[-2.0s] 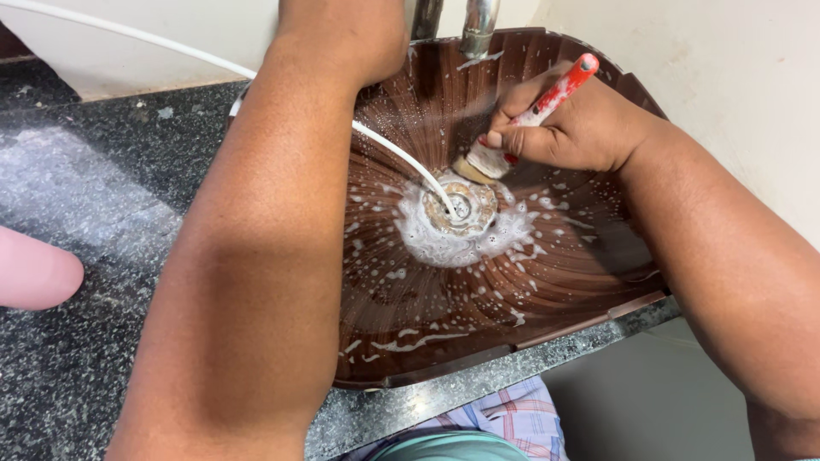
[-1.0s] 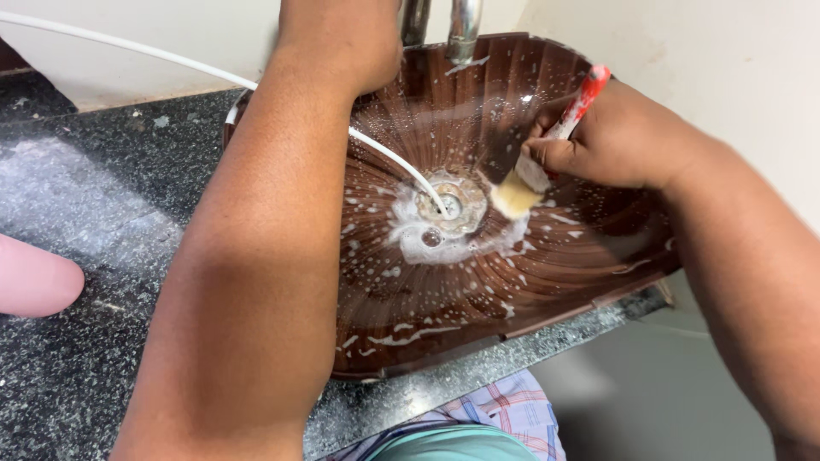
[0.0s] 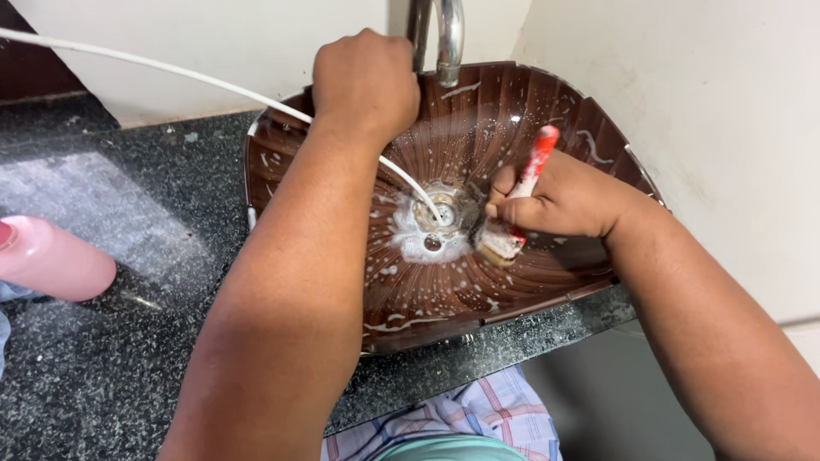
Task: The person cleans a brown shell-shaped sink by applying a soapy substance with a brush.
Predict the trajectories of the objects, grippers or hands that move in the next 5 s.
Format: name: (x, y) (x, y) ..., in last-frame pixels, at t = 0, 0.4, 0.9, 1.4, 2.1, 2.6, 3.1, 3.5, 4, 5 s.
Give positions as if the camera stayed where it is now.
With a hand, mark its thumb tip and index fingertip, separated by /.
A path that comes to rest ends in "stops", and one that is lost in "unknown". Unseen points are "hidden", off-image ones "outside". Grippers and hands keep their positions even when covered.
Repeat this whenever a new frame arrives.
red-handled paintbrush: (519, 197) (520, 185) (454, 206) (463, 191) (459, 174) (479, 193) (486, 187) (557, 126) (531, 187) (610, 195)
right hand: (505, 203)/(505, 203) (501, 207)/(494, 201) (446, 223)/(442, 218) (452, 204)/(449, 204) (441, 189)/(441, 182) (473, 214)/(456, 212) (483, 196)/(473, 190) (545, 137)/(559, 130) (509, 188)/(516, 194) (581, 201)/(581, 210)

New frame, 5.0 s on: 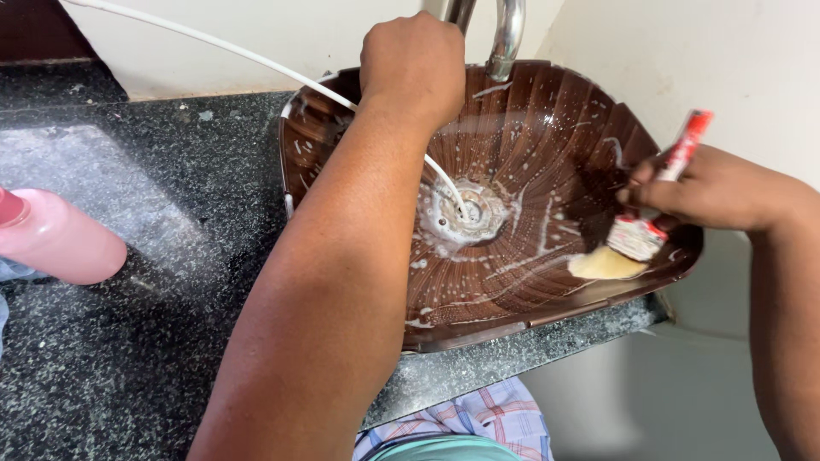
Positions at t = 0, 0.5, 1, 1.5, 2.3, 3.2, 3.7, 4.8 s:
red-handled paintbrush: (655, 195) (499, 219) (647, 121) (720, 182) (659, 143) (649, 170) (492, 227) (553, 102)
right hand: (624, 200)/(620, 208) (476, 223)/(481, 248) (626, 131)/(661, 141) (681, 186)/(684, 196) (649, 162)/(666, 150) (631, 183)/(662, 181) (471, 246)/(477, 263) (528, 111)/(539, 106)

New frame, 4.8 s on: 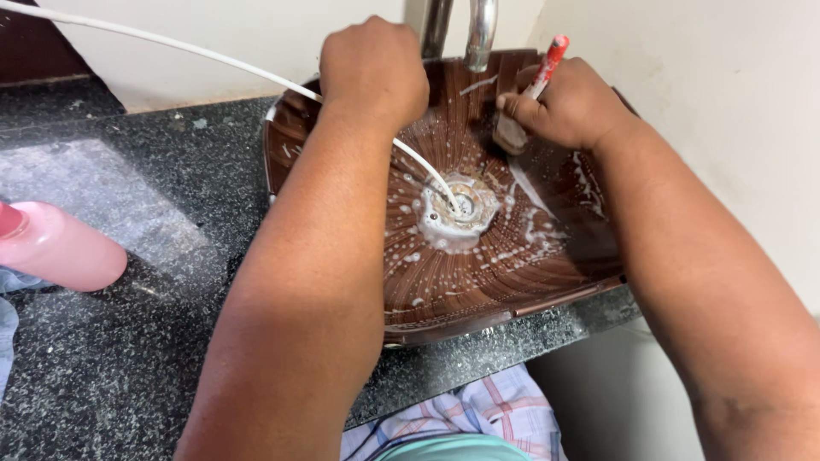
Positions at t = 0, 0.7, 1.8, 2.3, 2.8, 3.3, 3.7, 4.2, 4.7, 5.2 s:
red-handled paintbrush: (530, 96) (535, 99) (539, 116) (548, 123) (553, 124) (515, 128) (504, 137) (509, 144) (516, 133) (508, 148)
right hand: (506, 106)/(517, 101) (503, 120)/(516, 113) (534, 111)/(531, 118) (532, 109)/(537, 127) (538, 116)/(561, 131) (496, 122)/(508, 132) (484, 140)/(494, 142) (491, 148)/(487, 148) (500, 133)/(505, 137) (500, 157)/(495, 156)

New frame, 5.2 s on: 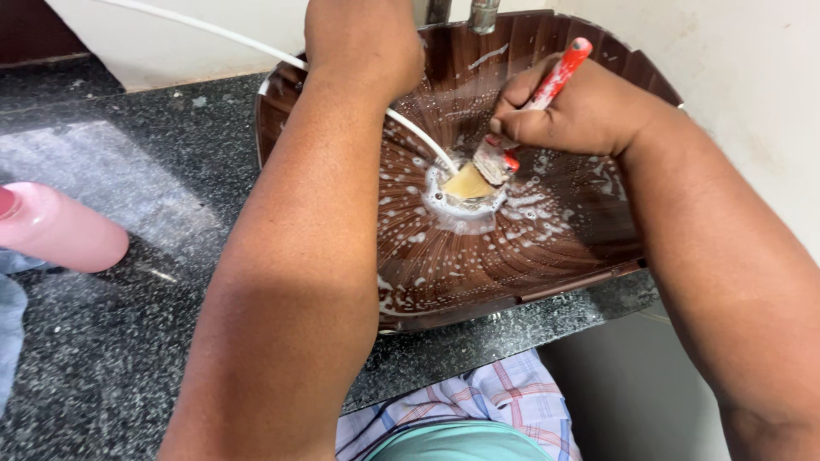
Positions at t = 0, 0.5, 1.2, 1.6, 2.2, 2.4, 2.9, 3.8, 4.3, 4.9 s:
red-handled paintbrush: (519, 120) (533, 96) (547, 118) (505, 139) (558, 108) (572, 53) (492, 125) (606, 40) (489, 102) (488, 97)
left hand: (401, 53)/(388, 26) (408, 50)/(383, 41) (402, 48)/(382, 35) (397, 49)/(382, 29) (394, 50)/(377, 37) (396, 51)/(378, 39) (404, 48)/(384, 31) (398, 45)/(384, 28) (401, 45)/(388, 28) (413, 34)/(396, 7)
right hand: (510, 130)/(505, 129) (504, 102)/(516, 98) (533, 125)/(529, 127) (480, 139)/(483, 147) (540, 103)/(556, 106) (545, 66)/(566, 57) (479, 149)/(470, 137) (594, 34)/(606, 33) (481, 124)/(476, 98) (485, 105)/(475, 84)

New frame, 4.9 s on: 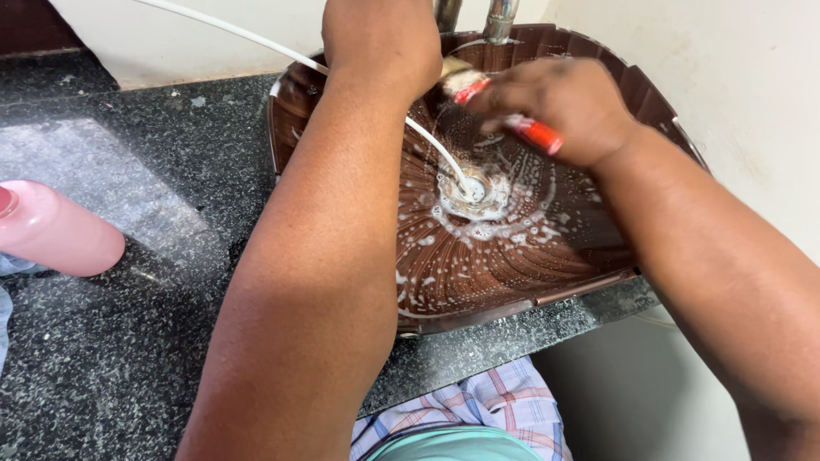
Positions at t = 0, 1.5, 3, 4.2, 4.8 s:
red-handled paintbrush: (497, 108) (640, 187) (611, 84) (605, 123) (595, 137)
left hand: (426, 44)/(411, 17) (414, 58)/(401, 34) (410, 57)/(402, 33) (405, 59)/(390, 37) (403, 62)/(393, 40)
right hand: (494, 114)/(485, 95) (630, 192)/(614, 204) (602, 95)/(621, 84) (582, 144)/(571, 142) (585, 138)/(583, 131)

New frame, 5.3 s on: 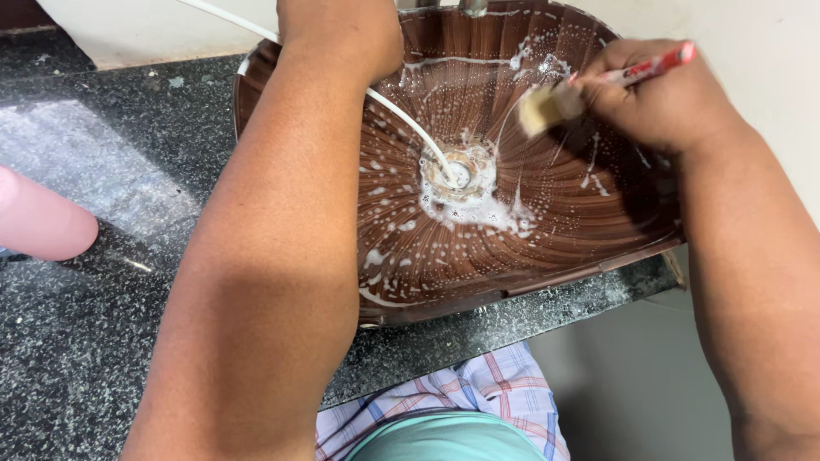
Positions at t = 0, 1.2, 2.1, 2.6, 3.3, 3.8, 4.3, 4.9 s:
red-handled paintbrush: (602, 85) (574, 111) (514, 94) (505, 107) (477, 128) (302, 17) (341, 26) (362, 41)
left hand: (378, 45)/(364, 27) (379, 44)/(366, 21) (519, 97)/(486, 93) (570, 116)/(522, 97) (501, 120)/(465, 110) outside/(295, 24) (362, 9)/(340, 24) (411, 28)/(383, 28)
right hand: (578, 104)/(576, 103) (556, 136)/(544, 126) (495, 118)/(519, 118) (489, 148)/(500, 127) (573, 6)/(594, 5) (555, 52)/(577, 52) (553, 65)/(568, 64) (552, 73)/(568, 69)

